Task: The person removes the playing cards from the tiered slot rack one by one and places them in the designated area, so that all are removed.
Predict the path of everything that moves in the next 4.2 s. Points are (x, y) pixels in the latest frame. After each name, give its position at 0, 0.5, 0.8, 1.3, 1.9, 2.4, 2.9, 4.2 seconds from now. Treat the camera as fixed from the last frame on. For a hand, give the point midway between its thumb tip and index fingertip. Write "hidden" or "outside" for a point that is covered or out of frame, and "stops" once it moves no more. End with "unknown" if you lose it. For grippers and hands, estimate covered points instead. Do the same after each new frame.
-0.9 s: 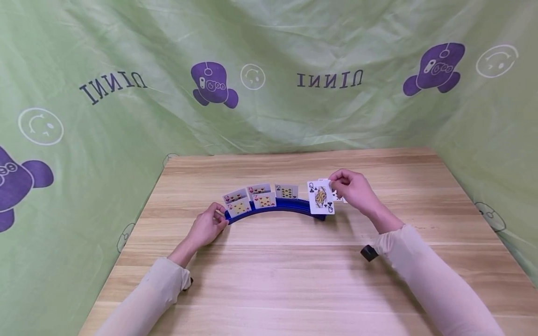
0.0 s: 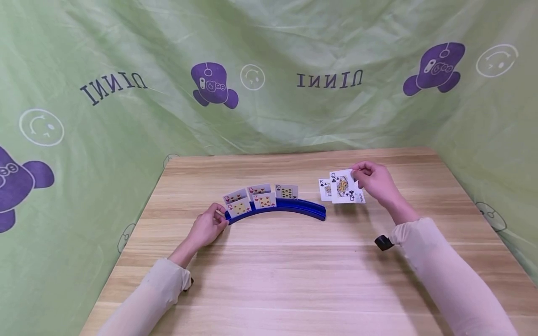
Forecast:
queen of clubs playing card: (342, 187) (352, 184) (357, 184) (367, 187) (373, 188) stops
right hand: (353, 171) (364, 170) (369, 170) (376, 172) (383, 174) (385, 176) (383, 174) (367, 176)

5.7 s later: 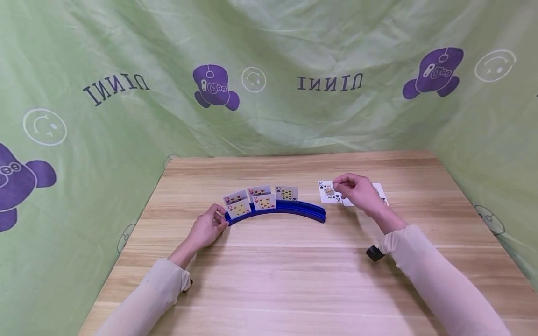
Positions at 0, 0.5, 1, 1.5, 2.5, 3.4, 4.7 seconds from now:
ten of spades playing card: (287, 194) (287, 194) (287, 194) (287, 194) (287, 194) (294, 190) (325, 186)
right hand: (336, 185) (327, 186) (315, 188) (309, 189) (297, 191) (305, 184) (335, 173)

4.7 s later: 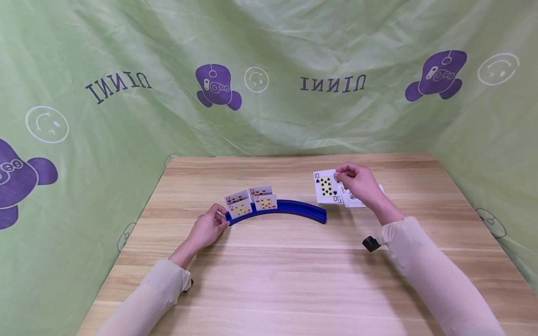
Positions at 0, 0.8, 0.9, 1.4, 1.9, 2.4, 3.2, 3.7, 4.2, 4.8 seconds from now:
ten of spades playing card: (326, 187) (343, 182) (345, 182) (357, 181) (367, 182) (377, 184) (392, 189) (397, 192) (398, 193) (396, 196)
right hand: (336, 174) (354, 169) (356, 169) (368, 168) (380, 169) (388, 170) (400, 175) (407, 177) stops

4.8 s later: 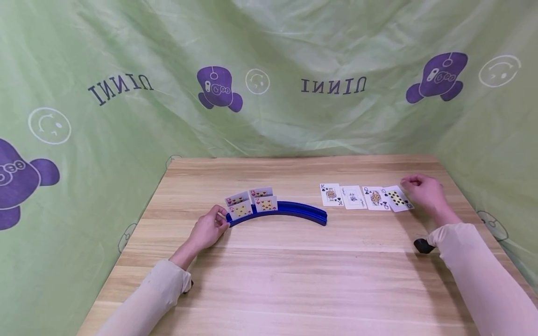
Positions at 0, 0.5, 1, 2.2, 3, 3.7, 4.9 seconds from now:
right hand: (406, 180) (401, 180) (391, 180) (364, 182) (349, 188) (330, 192) (306, 197)

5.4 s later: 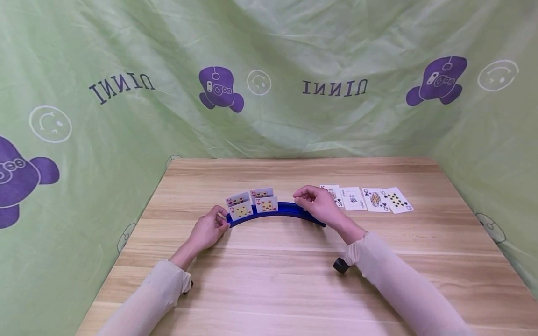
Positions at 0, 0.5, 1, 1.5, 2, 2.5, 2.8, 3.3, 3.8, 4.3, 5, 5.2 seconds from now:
seven of hearts playing card: (266, 205) (266, 205) (266, 205) (266, 205) (268, 205) (273, 204) (279, 209) (291, 209) (301, 208) (313, 209) (333, 209) (338, 210)
right hand: (295, 200) (287, 200) (280, 200) (276, 200) (277, 199) (282, 198) (286, 200) (300, 197) (311, 196) (323, 196) (344, 196) (350, 197)

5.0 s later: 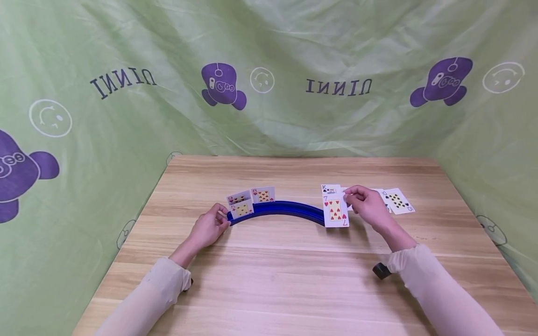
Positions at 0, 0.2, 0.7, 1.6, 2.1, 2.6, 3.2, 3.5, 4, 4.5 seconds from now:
seven of hearts playing card: (335, 210) (341, 211) (345, 217) (342, 224) stops
right hand: (346, 196) (352, 197) (354, 203) (353, 207) (343, 204) (331, 201) (316, 198) (308, 197) (297, 196) (286, 193)

